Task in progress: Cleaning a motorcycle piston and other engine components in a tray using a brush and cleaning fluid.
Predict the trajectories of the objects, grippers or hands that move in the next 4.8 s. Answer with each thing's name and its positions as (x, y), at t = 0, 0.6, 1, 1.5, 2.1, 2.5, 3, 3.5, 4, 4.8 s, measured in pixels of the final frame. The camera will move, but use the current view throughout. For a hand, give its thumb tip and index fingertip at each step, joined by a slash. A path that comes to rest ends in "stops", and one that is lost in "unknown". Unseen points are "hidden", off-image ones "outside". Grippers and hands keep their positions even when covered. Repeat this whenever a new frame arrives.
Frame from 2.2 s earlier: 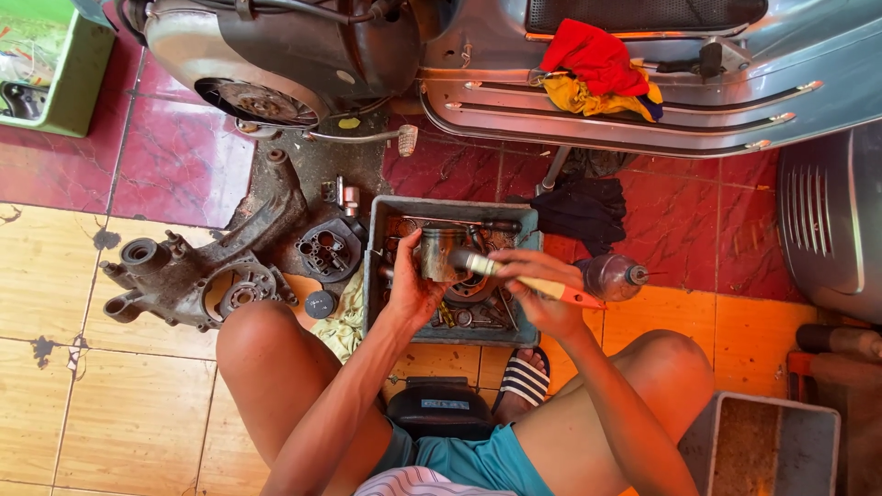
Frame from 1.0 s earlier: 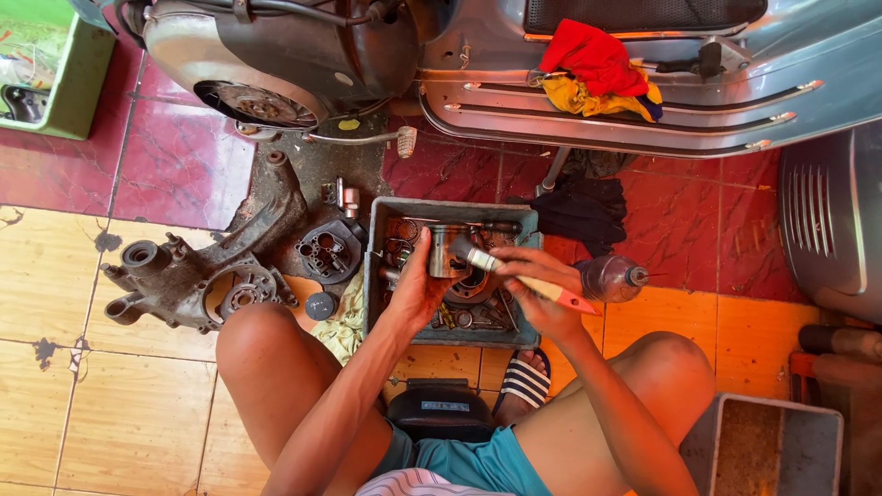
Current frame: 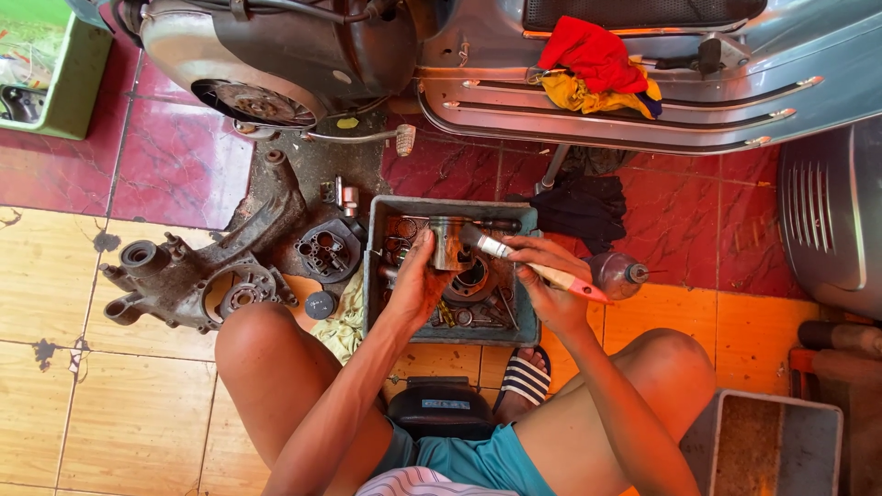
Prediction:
paintbrush with red-tipped wooden handle: (533, 263) (528, 276) (522, 289) (525, 285) (525, 278) (525, 280) (532, 275) (530, 272) (527, 279) (522, 288)
right hand: (511, 264)/(507, 258) (505, 277)/(499, 266) (498, 296)/(491, 286) (506, 285)/(495, 279) (502, 281)/(496, 273) (505, 282)/(497, 273) (509, 273)/(506, 261) (513, 268)/(508, 253) (504, 280)/(498, 270) (497, 291)/(491, 280)

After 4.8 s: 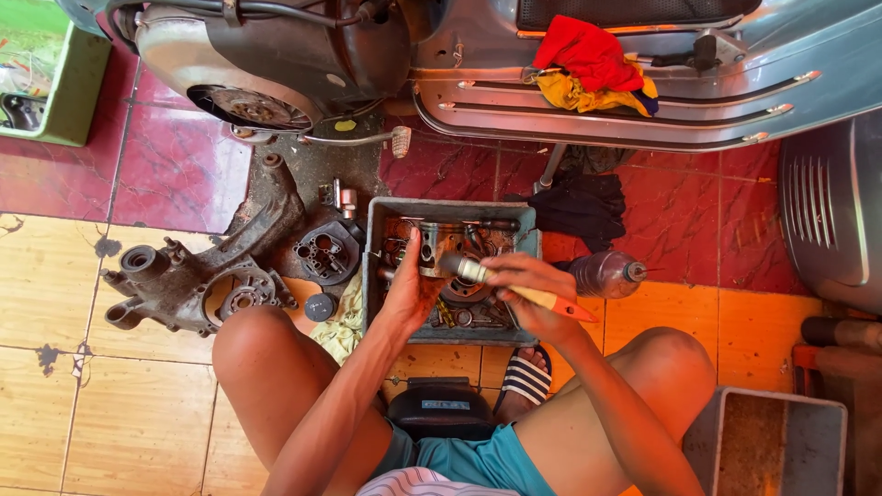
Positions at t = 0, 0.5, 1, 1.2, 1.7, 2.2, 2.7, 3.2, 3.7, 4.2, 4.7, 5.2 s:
left hand: (411, 234)/(433, 236) (420, 238)/(443, 238) (431, 243)/(447, 249) (424, 242)/(444, 246) (422, 237)/(439, 237) (426, 237)/(440, 241) (426, 237)/(445, 239) (423, 238)/(442, 239) (414, 229)/(446, 233) (415, 227)/(449, 233) (416, 228)/(451, 237) (413, 227)/(446, 233)
right hand: (493, 292)/(487, 281) (494, 296)/(483, 288) (488, 293)/(482, 284) (498, 297)/(489, 288) (494, 287)/(496, 276) (507, 277)/(491, 274) (503, 283)/(492, 274) (500, 294)/(492, 287) (501, 299)/(492, 291) (509, 281)/(497, 275) (503, 305)/(491, 300) (503, 301)/(493, 298)

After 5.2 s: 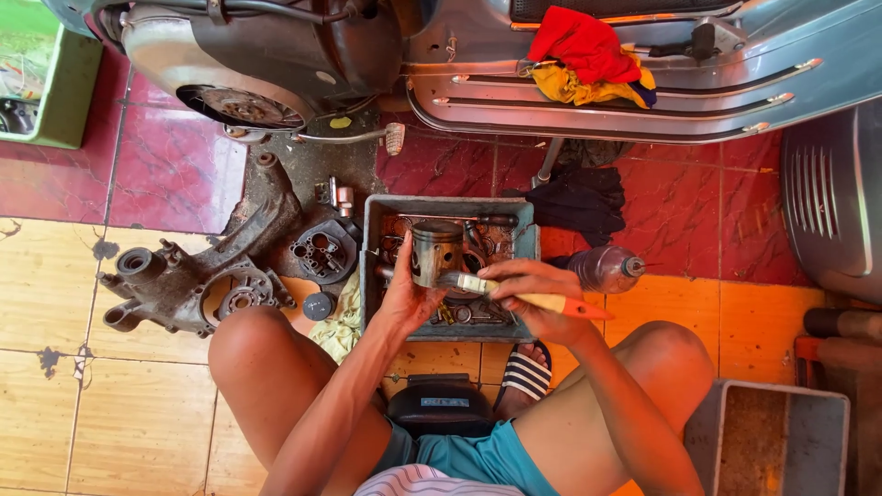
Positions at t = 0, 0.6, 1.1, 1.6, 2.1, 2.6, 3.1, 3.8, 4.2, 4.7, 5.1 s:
paintbrush with red-tipped wooden handle: (525, 296) (512, 295) (528, 273) (528, 275) (520, 282) (526, 283) (519, 295) (519, 277) (509, 295) (518, 285) (507, 297)
left hand: (411, 226)/(444, 230) (428, 228)/(442, 226) (434, 239)/(438, 242) (425, 238)/(441, 240) (420, 233)/(441, 236) (410, 230)/(437, 233) (409, 230)/(439, 233) (421, 232)/(439, 230) (424, 241)/(442, 242) (420, 233)/(444, 234) (417, 240)/(435, 240)
right hand: (501, 299)/(490, 296) (489, 296)/(481, 292) (510, 275)/(502, 268) (511, 272)/(503, 259) (496, 286)/(489, 279) (503, 287)/(494, 281) (494, 300)/(486, 291) (491, 278)/(489, 269) (482, 299)/(475, 289) (492, 292)/(484, 282) (479, 307)/(473, 297)

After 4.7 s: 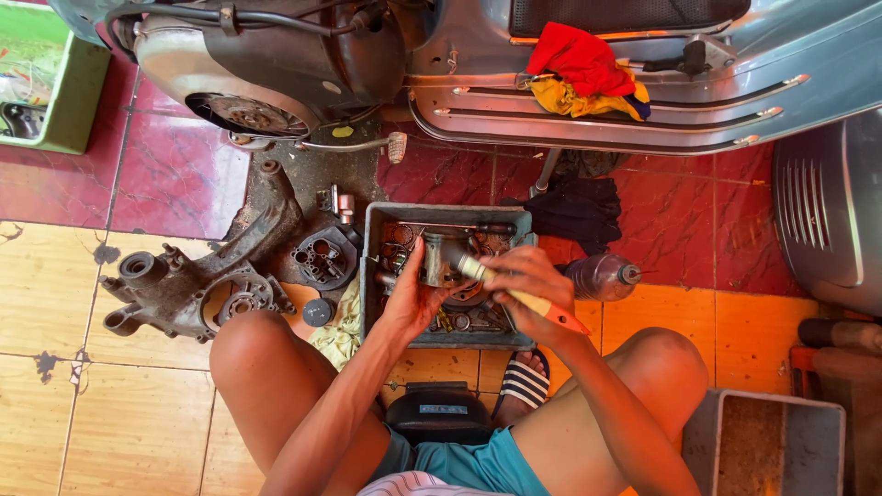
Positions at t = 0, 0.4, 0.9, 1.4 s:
right hand: (492, 297)/(484, 287) (479, 312)/(473, 302) stops

